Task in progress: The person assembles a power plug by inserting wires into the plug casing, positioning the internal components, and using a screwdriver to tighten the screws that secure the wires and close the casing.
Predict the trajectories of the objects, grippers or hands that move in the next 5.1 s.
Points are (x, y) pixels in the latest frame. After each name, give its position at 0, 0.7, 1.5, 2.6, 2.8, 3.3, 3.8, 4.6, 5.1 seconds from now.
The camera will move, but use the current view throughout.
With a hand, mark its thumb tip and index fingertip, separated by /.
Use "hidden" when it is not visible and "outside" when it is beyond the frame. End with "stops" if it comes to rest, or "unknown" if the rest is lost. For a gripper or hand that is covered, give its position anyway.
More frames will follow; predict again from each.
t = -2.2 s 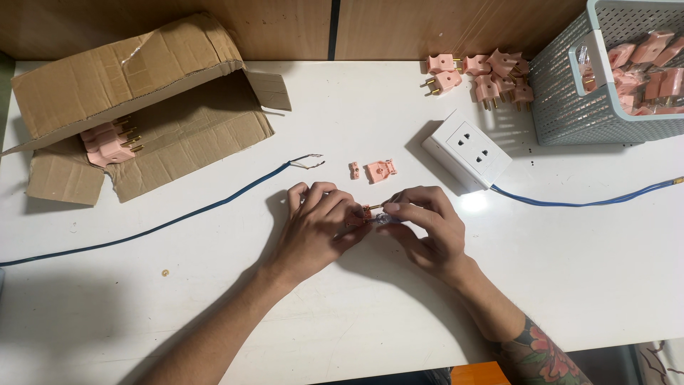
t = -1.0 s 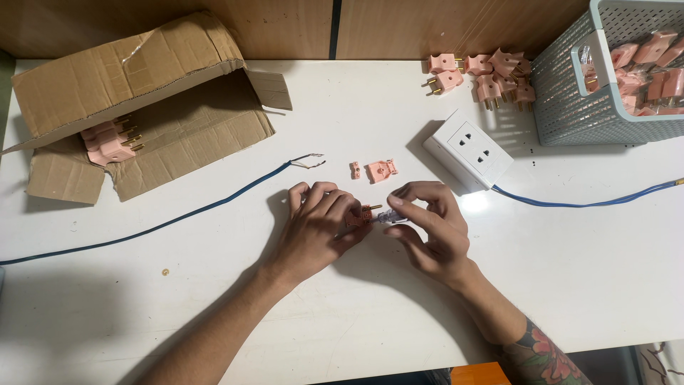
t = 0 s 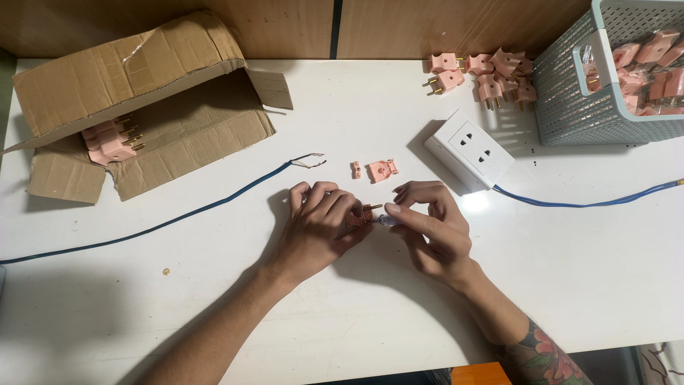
clear-handled tester screwdriver: (387, 220) (387, 219) (389, 217) (389, 219) (392, 215) (419, 153) (399, 144) stops
blue cable with stripped wire ends: (171, 221) (171, 221) (171, 221) (171, 221) (171, 221) (171, 221) (166, 225) (163, 239) (161, 247)
left hand: (371, 223)/(357, 214) (370, 223)/(357, 216) (370, 224)/(357, 216) (371, 225)/(357, 216) (371, 226)/(358, 215) (371, 227)/(358, 214) (301, 162)/(289, 150) (327, 191)/(331, 182) (343, 223)/(355, 219)
right hand: (397, 224)/(391, 205) (394, 227)/(390, 204) (399, 225)/(389, 208) (400, 225)/(395, 202) (401, 224)/(395, 200) (437, 167)/(450, 160) (412, 165)/(415, 151) (356, 220)/(358, 189) (363, 216)/(363, 210)

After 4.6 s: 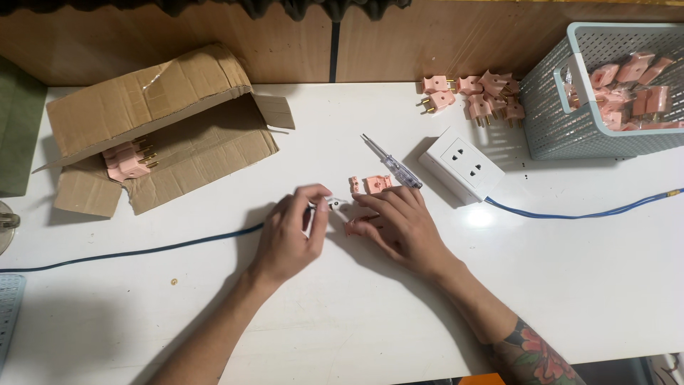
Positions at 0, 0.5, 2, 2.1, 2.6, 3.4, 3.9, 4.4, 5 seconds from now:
blue cable with stripped wire ends: (176, 246) (174, 252) (181, 250) (183, 251) (183, 251) (181, 252) (165, 254) (146, 276) (137, 289)
left hand: (326, 204)/(330, 195) (341, 233)/(352, 230) (356, 228)/(356, 224) (357, 228)/(357, 224) (355, 233)/(354, 242) (347, 223)/(348, 229) (348, 223)/(347, 224) (354, 231)/(348, 232) (357, 235)/(350, 236)
right hand: (354, 231)/(355, 202) (360, 228)/(360, 222) (368, 227)/(370, 221) (372, 223)/(374, 218) (374, 228)/(374, 222) (377, 229)/(381, 214) (373, 225)/(367, 222) (374, 232)/(367, 229) (372, 236)/(365, 232)

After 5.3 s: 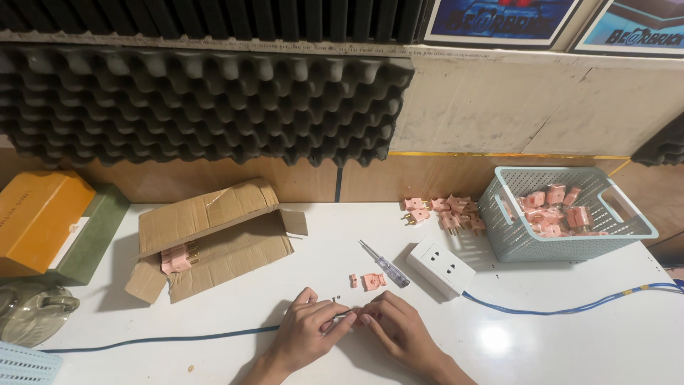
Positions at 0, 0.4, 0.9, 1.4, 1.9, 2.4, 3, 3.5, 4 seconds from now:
blue cable with stripped wire ends: (195, 338) (197, 336) (206, 333) (208, 327) (208, 325) (206, 326) (203, 329) stops
left hand: (354, 315)/(348, 317) (355, 315)/(348, 314) (353, 310)/(348, 311) (342, 296)/(338, 307) (359, 328)/(341, 298) (358, 326)/(341, 313) (358, 328)/(340, 312) (358, 330)/(339, 312) (342, 313)/(344, 312)
right hand: (367, 316)/(361, 315) (364, 317)/(364, 317) (360, 313)/(365, 316) (358, 308)/(361, 320) (377, 308)/(367, 297) (370, 308)/(367, 302) (372, 305)/(373, 308) (373, 305)/(376, 309) (367, 309)/(368, 310)

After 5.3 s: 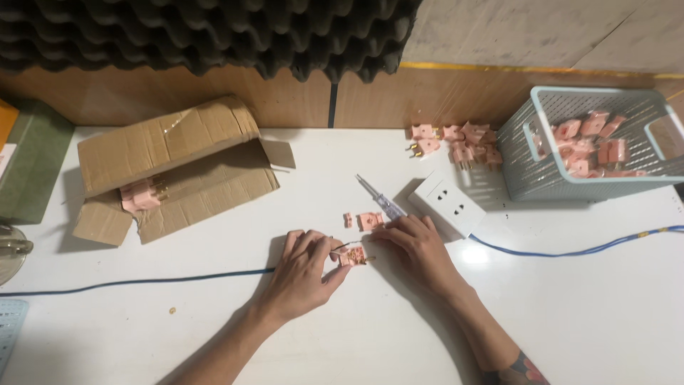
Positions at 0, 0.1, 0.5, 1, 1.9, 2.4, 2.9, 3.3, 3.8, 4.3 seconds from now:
right hand: (386, 239)/(375, 238) (384, 239)/(373, 236) (358, 256)/(361, 247) (349, 255)/(354, 251) (381, 241)/(376, 235) (379, 260)/(368, 248) (369, 258)/(369, 252) (369, 254)/(369, 248) (365, 258)/(365, 252) (380, 253)/(380, 245)

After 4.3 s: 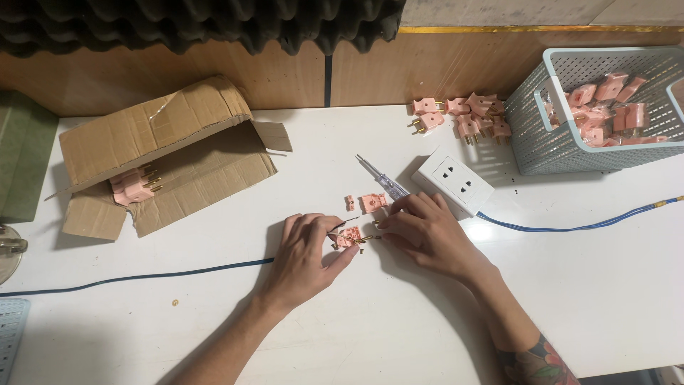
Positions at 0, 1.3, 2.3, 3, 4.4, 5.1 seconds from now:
left hand: (355, 250)/(337, 240) (344, 238)/(345, 243) (348, 241)/(347, 243) (353, 243)/(354, 235) (348, 243)/(352, 239) (353, 245)/(355, 243)
right hand: (385, 238)/(384, 230) (370, 236)/(368, 230) (364, 242)/(364, 235) (371, 232)/(370, 229) (375, 240)/(368, 236) (369, 245)/(363, 238)

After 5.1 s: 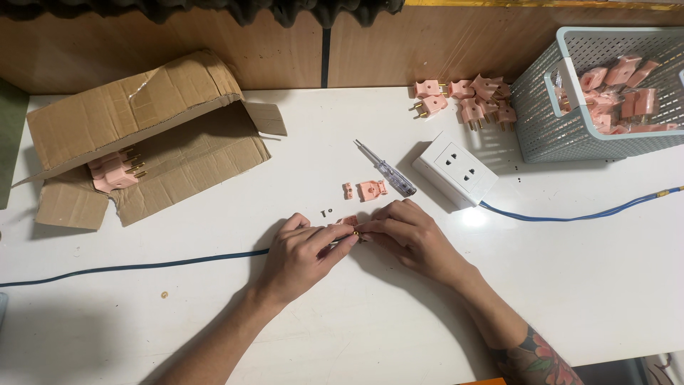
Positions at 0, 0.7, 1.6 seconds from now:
left hand: (350, 235)/(352, 233) (350, 244)/(349, 209) (348, 236)/(354, 223)
right hand: (367, 235)/(360, 228) (362, 222)/(360, 216) (365, 222)/(364, 219)

